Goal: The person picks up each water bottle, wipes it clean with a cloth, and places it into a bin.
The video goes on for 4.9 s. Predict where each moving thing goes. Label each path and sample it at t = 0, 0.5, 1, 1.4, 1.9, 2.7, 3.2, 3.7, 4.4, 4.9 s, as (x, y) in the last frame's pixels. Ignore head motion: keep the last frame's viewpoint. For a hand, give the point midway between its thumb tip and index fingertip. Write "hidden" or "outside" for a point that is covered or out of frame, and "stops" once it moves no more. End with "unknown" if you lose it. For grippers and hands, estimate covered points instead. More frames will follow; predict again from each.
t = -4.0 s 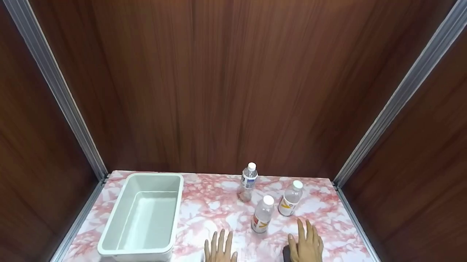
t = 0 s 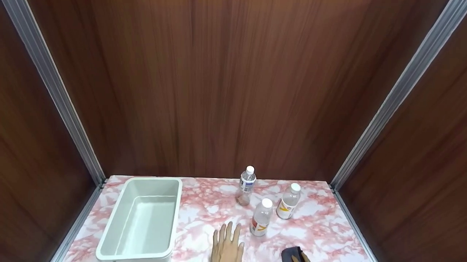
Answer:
dark grey cloth: hidden hidden (296, 249) (297, 244) (295, 232) (292, 218) (287, 213) (281, 210) (273, 213) (272, 214)
left hand: (245, 231) (251, 221) (256, 218) (261, 214) (269, 208) (276, 203) (274, 204) (271, 206) (268, 209) (268, 211)

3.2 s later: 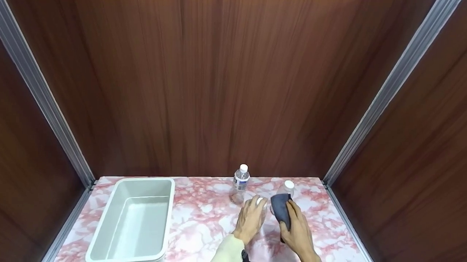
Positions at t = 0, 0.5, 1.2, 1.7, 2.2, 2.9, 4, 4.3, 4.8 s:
dark grey cloth: (281, 210) (275, 207) (267, 211) (266, 212) (264, 214) (263, 217) (264, 220) (264, 221) (264, 225)
left hand: (268, 202) (265, 204) (262, 207) (262, 209) stops
right hand: (288, 208) (282, 206) (275, 208) (272, 210) (267, 212) (266, 217) (267, 220) (268, 221) (267, 226)

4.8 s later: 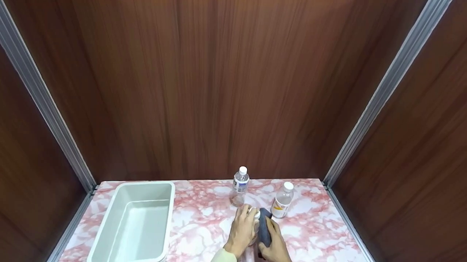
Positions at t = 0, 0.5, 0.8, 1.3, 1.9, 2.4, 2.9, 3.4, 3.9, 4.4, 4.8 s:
dark grey cloth: (264, 227) (264, 231) (263, 232) (261, 237) (261, 240) (263, 239) (272, 226) (274, 217) (270, 216) stops
right hand: (267, 227) (266, 230) (266, 231) (265, 236) (263, 239) (268, 237) (276, 226) (278, 215) (273, 214) stops

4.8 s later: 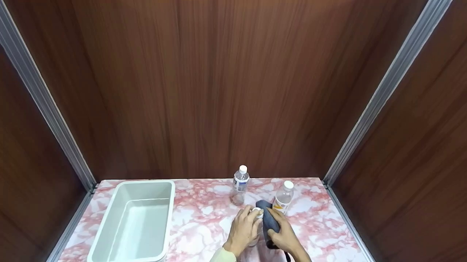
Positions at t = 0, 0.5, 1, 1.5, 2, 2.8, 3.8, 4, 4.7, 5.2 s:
dark grey cloth: (269, 218) (269, 221) (269, 224) (268, 230) (267, 236) (268, 236) (274, 219) (273, 219) (272, 222) (272, 224)
right hand: (271, 216) (271, 218) (270, 222) (269, 226) (268, 231) (274, 232) (278, 216) (277, 215) (273, 218) (273, 220)

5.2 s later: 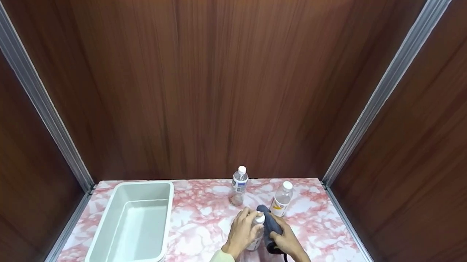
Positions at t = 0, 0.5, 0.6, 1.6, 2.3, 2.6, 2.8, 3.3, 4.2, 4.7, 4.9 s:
dark grey cloth: (271, 225) (270, 229) (270, 230) (268, 241) (274, 234) (279, 223) (279, 218) (276, 217) (273, 223) stops
right hand: (272, 221) (272, 225) (272, 226) (272, 236) (282, 230) (285, 220) (283, 215) (280, 213) (272, 218) stops

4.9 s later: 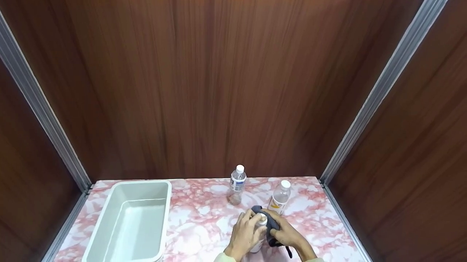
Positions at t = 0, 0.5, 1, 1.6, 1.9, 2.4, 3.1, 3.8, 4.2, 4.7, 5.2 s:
clear bottle with yellow and white label: (258, 233) (258, 233) (259, 233) (259, 233) (259, 233) (259, 233) (258, 233) (250, 236) (244, 235) (241, 235) (237, 234)
dark grey cloth: (271, 223) (270, 225) (271, 230) (270, 238) (268, 244) (268, 245) (267, 245) (260, 242) (256, 242) stops
left hand: (269, 221) (269, 221) (269, 222) (269, 221) (269, 221) (268, 221) (267, 221) (259, 220) (254, 219) (250, 218) (247, 217)
right hand: (269, 219) (269, 220) (269, 224) (269, 229) (270, 238) (269, 238) (268, 238) (263, 239) (257, 241) (254, 243) (253, 240)

